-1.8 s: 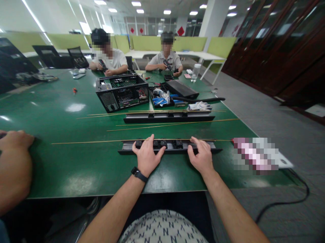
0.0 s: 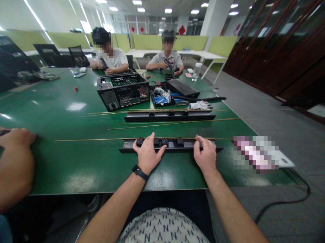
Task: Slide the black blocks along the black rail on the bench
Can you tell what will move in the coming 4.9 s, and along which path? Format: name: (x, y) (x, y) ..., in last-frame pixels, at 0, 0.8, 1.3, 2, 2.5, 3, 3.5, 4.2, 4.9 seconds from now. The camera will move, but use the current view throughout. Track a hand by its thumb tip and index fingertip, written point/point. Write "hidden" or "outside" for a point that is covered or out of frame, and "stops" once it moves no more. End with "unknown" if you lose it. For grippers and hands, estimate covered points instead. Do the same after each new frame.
long thin brass rod: (138, 139) (150, 139) (162, 138) (170, 138) (182, 138) (194, 139) (199, 139) (205, 139) (207, 139)
right hand: (198, 142)/(196, 137) (209, 141)/(208, 137) (216, 141)/(218, 136) (220, 140)/(224, 135) unknown

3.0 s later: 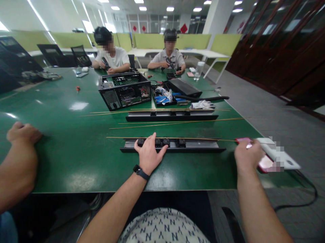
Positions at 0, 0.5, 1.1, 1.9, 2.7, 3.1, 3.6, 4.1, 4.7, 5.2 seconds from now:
long thin brass rod: (196, 139) (201, 139) (207, 139) (209, 139) (156, 138) (145, 139) (140, 139) (142, 138) (149, 138) (143, 139)
right hand: (245, 141)/(248, 139) (250, 142)/(253, 140) (256, 143)/(260, 140) (259, 145)/(261, 142) (212, 141)/(210, 139) (201, 140)/(200, 138) (195, 141)/(195, 138) (194, 142)/(194, 138) stops

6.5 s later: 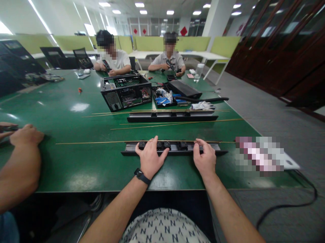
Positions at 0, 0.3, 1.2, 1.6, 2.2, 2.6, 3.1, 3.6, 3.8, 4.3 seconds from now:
long thin brass rod: (140, 141) (139, 141) (133, 141) (133, 142) (138, 142) (142, 141) (152, 141) (172, 141) (178, 141) (179, 141)
right hand: (196, 145)/(196, 140) (196, 145)/(196, 140) (191, 146)/(190, 139) (192, 145)/(191, 140) (198, 144)/(196, 140) (202, 144)/(200, 140) (211, 143)/(210, 140) (227, 142)/(228, 139) (233, 142)/(233, 139) (234, 142)/(234, 139)

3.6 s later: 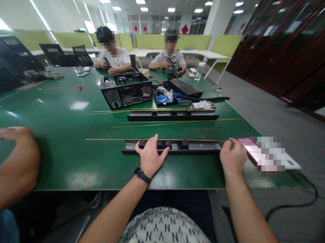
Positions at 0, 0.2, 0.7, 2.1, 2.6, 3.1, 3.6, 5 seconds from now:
long thin brass rod: (172, 140) (178, 140) (180, 140) (142, 140) (142, 140) (139, 140) stops
right hand: (229, 142)/(229, 139) (234, 141)/(234, 139) (235, 142)/(235, 139) (205, 143)/(204, 140) (205, 143)/(204, 140) (205, 143)/(203, 140) (201, 142)/(200, 139) (201, 142)/(199, 139)

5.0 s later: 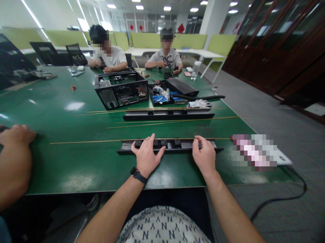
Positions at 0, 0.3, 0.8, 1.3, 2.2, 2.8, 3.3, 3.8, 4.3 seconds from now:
long thin brass rod: (134, 140) (146, 140) (164, 139) (178, 139) (149, 139) (134, 140) (132, 140) (134, 140) (143, 140)
right hand: (196, 140)/(195, 137) (209, 139)/(208, 137) (224, 138)/(222, 137) (232, 138)/(234, 136) (210, 141)/(209, 139) (194, 141)/(193, 138) (193, 141)/(191, 138) (196, 140)/(193, 138) (206, 139)/(203, 137)

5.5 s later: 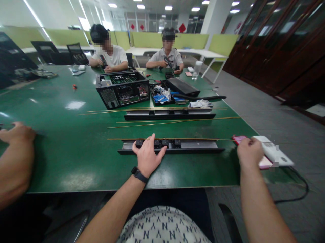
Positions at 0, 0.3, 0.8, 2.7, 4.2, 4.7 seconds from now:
long thin brass rod: (197, 139) (201, 139) (207, 139) (185, 139) (141, 140) (141, 140)
right hand: (246, 139)/(248, 138) (249, 139)/(252, 137) (253, 139)/(258, 137) (238, 138)/(232, 138) (241, 148)/(248, 147) (241, 150)/(253, 150)

